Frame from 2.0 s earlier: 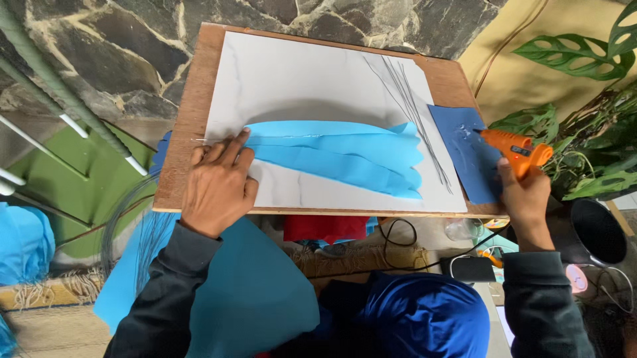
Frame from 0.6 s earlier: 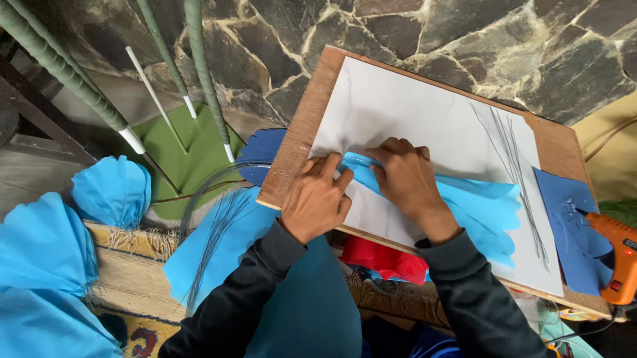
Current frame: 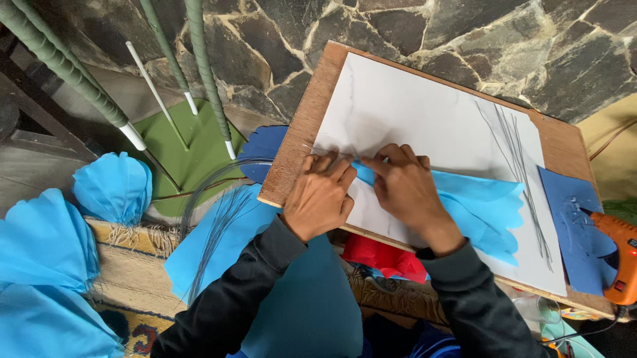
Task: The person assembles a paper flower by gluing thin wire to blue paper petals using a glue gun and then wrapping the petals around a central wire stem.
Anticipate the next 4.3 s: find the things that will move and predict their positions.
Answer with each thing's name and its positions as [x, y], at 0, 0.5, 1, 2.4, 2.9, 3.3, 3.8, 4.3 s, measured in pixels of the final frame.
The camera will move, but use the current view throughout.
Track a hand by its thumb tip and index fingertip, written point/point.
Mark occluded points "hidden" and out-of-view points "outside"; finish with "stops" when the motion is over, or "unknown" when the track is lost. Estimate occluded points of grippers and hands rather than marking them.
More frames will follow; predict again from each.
blue paper petal with glued wires: [447, 205] [429, 194] [428, 197] [461, 206] stops
left hand: [344, 195]/[348, 179] [345, 198]/[348, 182] [382, 196]/[379, 171] [383, 194]/[382, 168] [383, 189]/[380, 164] [380, 188]/[378, 163] [381, 187]/[373, 163] [390, 199]/[381, 169]
right hand: [381, 180]/[364, 161] [448, 196]/[431, 178] [443, 198]/[424, 177] [422, 188]/[405, 172] [417, 188]/[401, 171] [416, 189]/[401, 170] [415, 190]/[397, 168] [417, 194]/[405, 172]

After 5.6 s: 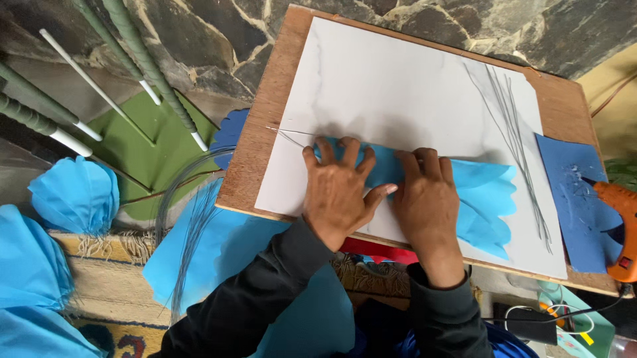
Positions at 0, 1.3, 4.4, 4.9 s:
blue paper petal with glued wires: [460, 196] [457, 196] [423, 174] [425, 173]
left hand: [390, 189]/[368, 155] [385, 186]/[371, 153] [334, 163]/[331, 146] [337, 158]/[334, 143]

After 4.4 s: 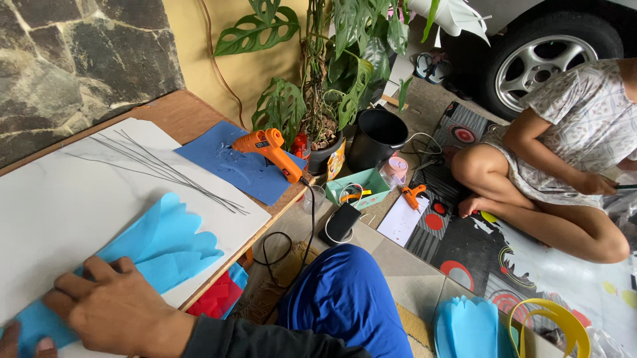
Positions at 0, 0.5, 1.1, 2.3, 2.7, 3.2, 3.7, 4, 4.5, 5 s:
blue paper petal with glued wires: [134, 257] [133, 255] [136, 267] [59, 325] outside [0, 305] [119, 246] [114, 260] [103, 274] [94, 281]
left hand: [53, 337]/[25, 333] [51, 330]/[22, 329] [34, 345]/[25, 319] outside outside outside outside outside outside outside
right hand: [61, 316]/[59, 301] [72, 318]/[58, 304] [90, 317]/[46, 307] [60, 315]/[7, 318] [32, 351]/outside outside [21, 301]/outside [29, 323]/[3, 319] [2, 344]/outside outside

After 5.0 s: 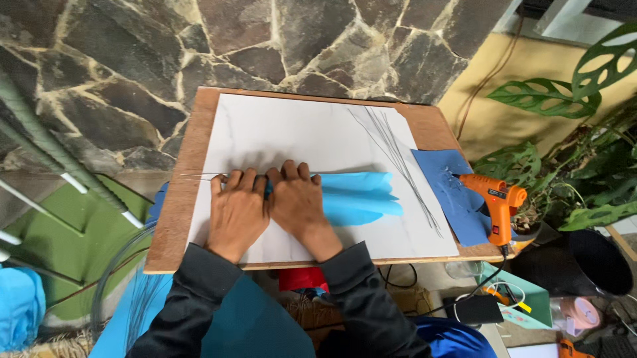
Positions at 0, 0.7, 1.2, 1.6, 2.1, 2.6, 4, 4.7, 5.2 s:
blue paper petal with glued wires: [331, 197] [334, 198] [332, 200] [331, 201] [332, 202] [334, 200] [339, 201] [344, 204] [340, 197]
left hand: [264, 199]/[262, 189] [266, 196]/[260, 183] [261, 200]/[262, 182] [258, 198]/[259, 182] [255, 196]/[257, 183] [255, 196]/[254, 182] [251, 194]/[245, 181] [251, 196]/[242, 178] [281, 179]/[280, 168]
right hand: [273, 195]/[272, 182] [272, 197]/[271, 182] [279, 198]/[274, 185] [280, 195]/[273, 184] [281, 195]/[273, 182] [285, 193]/[276, 180] [288, 194]/[285, 179] [293, 193]/[291, 181] [354, 321]/[350, 312]

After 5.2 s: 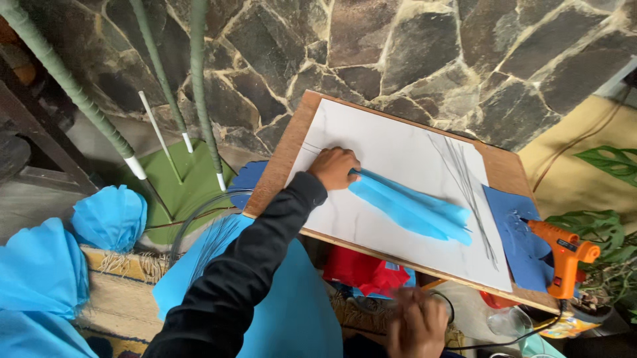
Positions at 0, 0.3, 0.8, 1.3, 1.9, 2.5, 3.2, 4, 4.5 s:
blue paper petal with glued wires: [406, 205] [408, 202] [384, 131] [420, 134] [436, 144] [389, 125] [373, 143] [364, 172] [360, 175]
left hand: [359, 175]/[359, 167] [361, 169]/[363, 163] [337, 150]/[333, 152] [359, 190]/[358, 186] [363, 208]/[358, 198] [357, 217]/[348, 210] [364, 241]/[375, 186] [359, 202]/[354, 172] [365, 211]/[358, 197]
right hand: [401, 304]/[400, 295] [397, 346]/[395, 330] [401, 291]/[389, 273] [394, 210]/[393, 188] [394, 218]/[410, 197] [382, 221]/[387, 203] [425, 223]/[412, 232] [394, 187]/[397, 194] [395, 190]/[403, 182]

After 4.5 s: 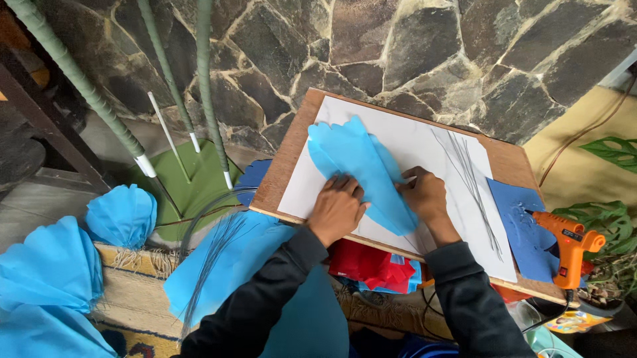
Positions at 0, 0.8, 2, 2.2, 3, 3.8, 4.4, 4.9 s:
blue paper petal with glued wires: [362, 171] [363, 169] [373, 174] [364, 166] [363, 166] [372, 179] [370, 169] [368, 175]
left hand: [368, 206]/[360, 192] [361, 197]/[349, 180] [354, 170]/[344, 146] [389, 198]/[394, 180] [385, 202]/[394, 185] [375, 163]/[363, 140] [398, 195]/[397, 171] [394, 212]/[408, 194]
right hand: [398, 185]/[406, 178] [373, 223]/[373, 208] [389, 228]/[384, 207] [394, 235]/[388, 213] [392, 219]/[401, 200] [398, 220]/[404, 200] [400, 222]/[405, 201] [451, 237]/[447, 213]

